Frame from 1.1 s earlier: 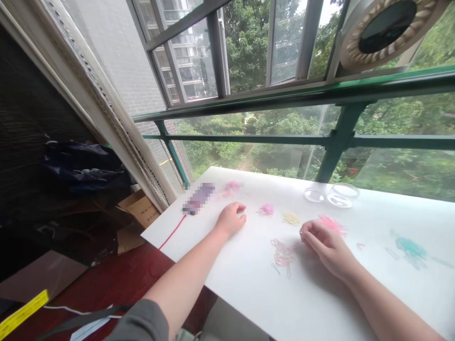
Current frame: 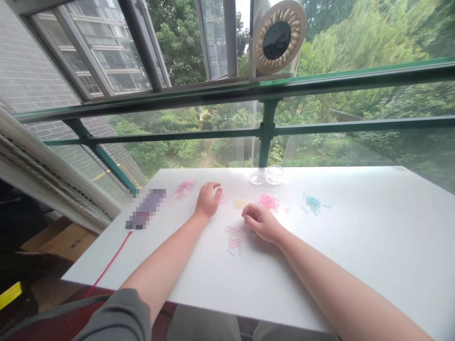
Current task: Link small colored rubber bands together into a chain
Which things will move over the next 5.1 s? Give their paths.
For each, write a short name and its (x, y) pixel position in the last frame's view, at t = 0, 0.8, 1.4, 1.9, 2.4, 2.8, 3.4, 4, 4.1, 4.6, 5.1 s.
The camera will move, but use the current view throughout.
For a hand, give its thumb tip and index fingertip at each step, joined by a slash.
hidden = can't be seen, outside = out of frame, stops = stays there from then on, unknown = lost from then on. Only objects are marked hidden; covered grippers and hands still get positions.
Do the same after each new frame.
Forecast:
small chain of linked colored bands: hidden (244, 212) (238, 207) (236, 206) (234, 205) (236, 205) (236, 204) (236, 205) (236, 205) (237, 205) (243, 207)
single pink band: (287, 210) (287, 210) hidden hidden hidden hidden hidden (282, 212) (281, 212) (276, 200) hidden
left hand: (222, 189)/(222, 187) (243, 215)/(241, 217) (238, 206)/(237, 210) (236, 205)/(236, 209) (236, 204)/(235, 208) (236, 204)/(235, 208) (237, 204)/(235, 208) (236, 204)/(235, 208) (236, 205)/(235, 208) (237, 204)/(235, 208) (243, 208)/(242, 212)
right hand: (246, 218)/(244, 219) (247, 216)/(246, 215) (260, 202)/(260, 196) (267, 199)/(265, 195) (254, 210)/(264, 192) (290, 191)/(290, 178) (294, 191)/(292, 186) (288, 215)/(285, 213) (287, 215)/(283, 214) (281, 204)/(278, 202) (243, 214)/(250, 219)

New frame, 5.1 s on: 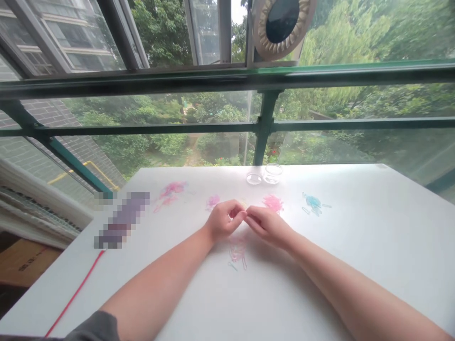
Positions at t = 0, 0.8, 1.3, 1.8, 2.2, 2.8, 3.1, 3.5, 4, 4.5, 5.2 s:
small chain of linked colored bands: (245, 212) (245, 219) (245, 223) (247, 222) (245, 221) (246, 223) (246, 223) (244, 219) (246, 224) stops
left hand: (245, 214)/(243, 218) (245, 221)/(236, 229) (245, 220)/(234, 228) (250, 222)/(239, 229) (244, 220)/(236, 227) (248, 224)/(239, 231) (248, 225)/(239, 232) (241, 217)/(233, 224) (247, 226)/(237, 231) stops
right hand: (245, 220)/(252, 225) (246, 225)/(256, 234) (248, 224)/(255, 236) (247, 224)/(258, 234) (248, 226)/(259, 237) (246, 222)/(257, 234) (247, 226)/(258, 233) (249, 226)/(261, 232) (249, 231)/(258, 236) stops

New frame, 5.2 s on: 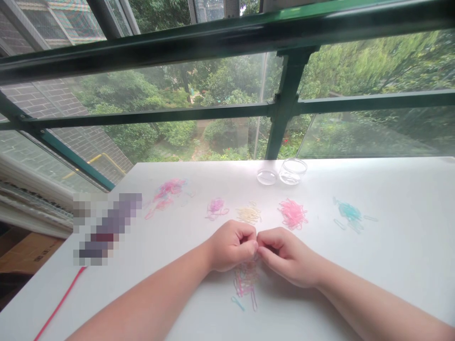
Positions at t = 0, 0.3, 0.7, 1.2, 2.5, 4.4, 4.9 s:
small chain of linked colored bands: (257, 243) (256, 244) (257, 243) (262, 231) (261, 244) (255, 229) (257, 237)
left hand: (258, 247)/(244, 251) (258, 248)/(244, 251) (258, 247)/(245, 251) (261, 242)/(248, 246) (263, 244)/(253, 248) (257, 234)/(249, 246) (257, 241)/(246, 252)
right hand: (259, 252)/(272, 261) (260, 252)/(272, 260) (261, 253)/(272, 260) (281, 238)/(291, 244) (407, 216)/(414, 220) (257, 241)/(255, 235) (254, 251)/(252, 254)

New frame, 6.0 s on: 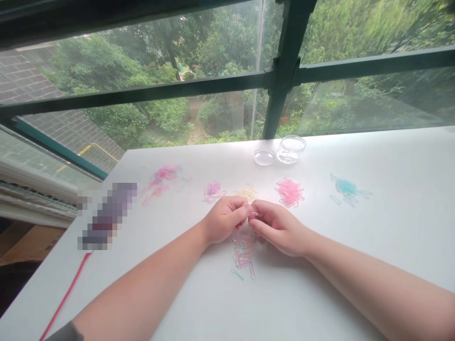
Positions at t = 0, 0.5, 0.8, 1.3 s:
left hand: (253, 208)/(243, 223) (254, 212)/(242, 226) (254, 214)/(242, 226) (254, 224)/(239, 231)
right hand: (250, 221)/(253, 227) (252, 216)/(259, 229) (252, 218)/(258, 232) (253, 220)/(267, 231)

